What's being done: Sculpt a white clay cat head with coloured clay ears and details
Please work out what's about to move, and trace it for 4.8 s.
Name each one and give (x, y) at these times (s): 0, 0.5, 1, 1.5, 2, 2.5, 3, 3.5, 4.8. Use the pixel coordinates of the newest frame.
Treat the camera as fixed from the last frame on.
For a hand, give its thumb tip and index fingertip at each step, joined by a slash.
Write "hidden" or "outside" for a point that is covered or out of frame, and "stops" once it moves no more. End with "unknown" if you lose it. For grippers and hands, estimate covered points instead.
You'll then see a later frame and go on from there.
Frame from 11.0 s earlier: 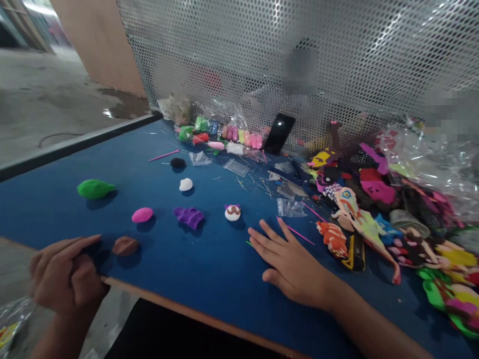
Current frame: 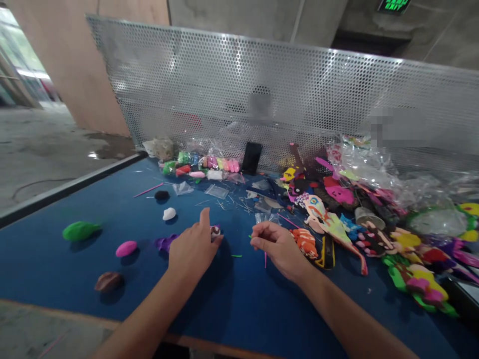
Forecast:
white clay cat head: (216, 233) (223, 241) (232, 248) (235, 250) (234, 250) (234, 250) (233, 250) (232, 250) (218, 244)
thin green clay strip: (251, 236) (247, 246) (243, 251) (246, 248) (244, 250) (242, 253) (243, 252) (242, 254) (228, 247)
small purple clay ear: hidden hidden (242, 240) (245, 242) (243, 242) (243, 242) (243, 241) (243, 242) (231, 238)
left hand: (217, 233)/(208, 212) (223, 247)/(214, 222) (232, 256)/(221, 235) (234, 257)/(225, 236) (234, 258)/(224, 237) (234, 258)/(225, 237) (233, 259)/(223, 237) (233, 258)/(223, 236) (224, 253)/(209, 233)
right hand: (251, 242)/(253, 231) (247, 249)/(250, 237) (244, 255)/(249, 247) (248, 251)/(253, 244) (244, 255)/(249, 249) (245, 254)/(244, 255) (245, 258)/(242, 252) (247, 256)/(245, 250) (238, 252)/(235, 255)

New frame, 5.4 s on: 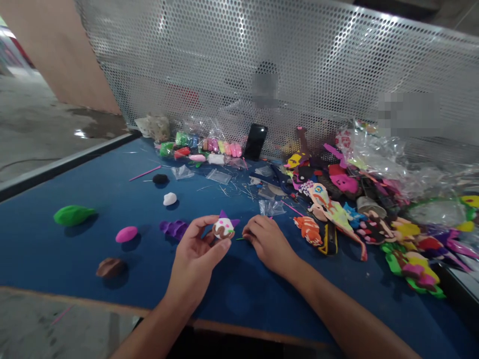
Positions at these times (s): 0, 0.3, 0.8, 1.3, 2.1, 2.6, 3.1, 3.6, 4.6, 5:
white clay cat head: (224, 228) (221, 226) (223, 229) (233, 234) (230, 237) (228, 238) (231, 242) (225, 232) (238, 234) (236, 233)
thin green clay strip: (240, 238) (240, 238) (248, 231) (244, 237) (243, 241) (242, 243) (241, 247) (233, 232) (247, 240) (244, 235)
thin green clay strip: (231, 232) (227, 230) (230, 232) (239, 239) hidden hidden hidden (229, 236) hidden hidden
small purple clay ear: (235, 222) (232, 220) (234, 222) (245, 230) (241, 232) (239, 234) (241, 238) (234, 224) (247, 232) (244, 228)
left hand: (227, 238)/(219, 223) (215, 232)/(215, 222) (225, 235)/(218, 224) (235, 244)/(228, 230) (238, 240)/(225, 235) (236, 236)/(224, 231) (237, 240)/(226, 231) (219, 224)/(219, 227) (233, 238)/(229, 223) (234, 239)/(232, 227)
right hand: (247, 234)/(244, 238) (245, 239)/(243, 237) (251, 230)/(247, 233) (250, 237)/(246, 238) (247, 242)/(243, 242) (257, 233)/(249, 234) (246, 247)/(243, 246) (252, 234)/(248, 232) (239, 247)/(238, 225) (240, 245)/(241, 228)

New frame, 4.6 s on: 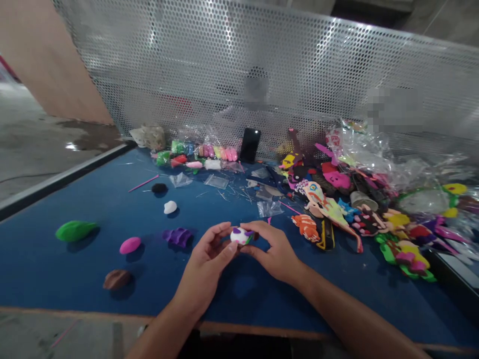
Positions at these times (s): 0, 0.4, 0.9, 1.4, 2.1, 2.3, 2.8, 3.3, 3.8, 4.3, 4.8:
thin green clay strip: (248, 241) (245, 237) (247, 237) (247, 238) (247, 236) (248, 237) (247, 239) (249, 240) (255, 236) (261, 232) (263, 245)
left hand: (234, 240)/(229, 226) (235, 241)/(233, 230) (234, 241)/(233, 230) (235, 240)/(231, 231) (235, 240)/(230, 231) (238, 240)/(232, 231) (235, 239)/(227, 231) (238, 242)/(231, 233) (237, 240)/(230, 232) (232, 239)/(225, 228) (237, 243)/(235, 234)
right hand: (241, 249)/(239, 228) (241, 247)/(241, 230) (245, 242)/(243, 233) (246, 240)/(244, 239) (248, 242)/(248, 235) (247, 240)/(251, 237) (252, 246)/(255, 241) (248, 246)/(251, 240) (248, 251)/(254, 247) (264, 234)/(267, 230) (260, 226)/(261, 223)

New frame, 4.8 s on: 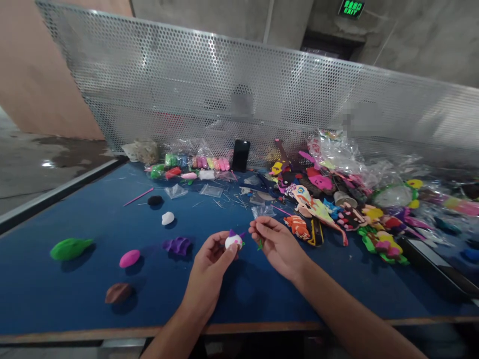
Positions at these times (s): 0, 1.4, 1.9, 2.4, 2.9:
white clay cat head: (234, 242) (188, 344) (194, 344) (189, 344) (199, 336)
thin green clay strip: (260, 244) (234, 272) stops
thin green clay strip: (239, 247) (201, 357) outside outside hidden
small purple clay ear: (241, 235) (215, 331) (224, 285) (209, 285) (209, 323)
left hand: (236, 244)/(233, 236) (182, 351)/(190, 316) (191, 345)/(197, 318) (186, 341)/(193, 318) (203, 336)/(203, 318)
right hand: (255, 226)/(256, 223) (224, 325)/(225, 318) (229, 288)/(232, 277) (214, 281)/(214, 277) (209, 319)/(204, 309)

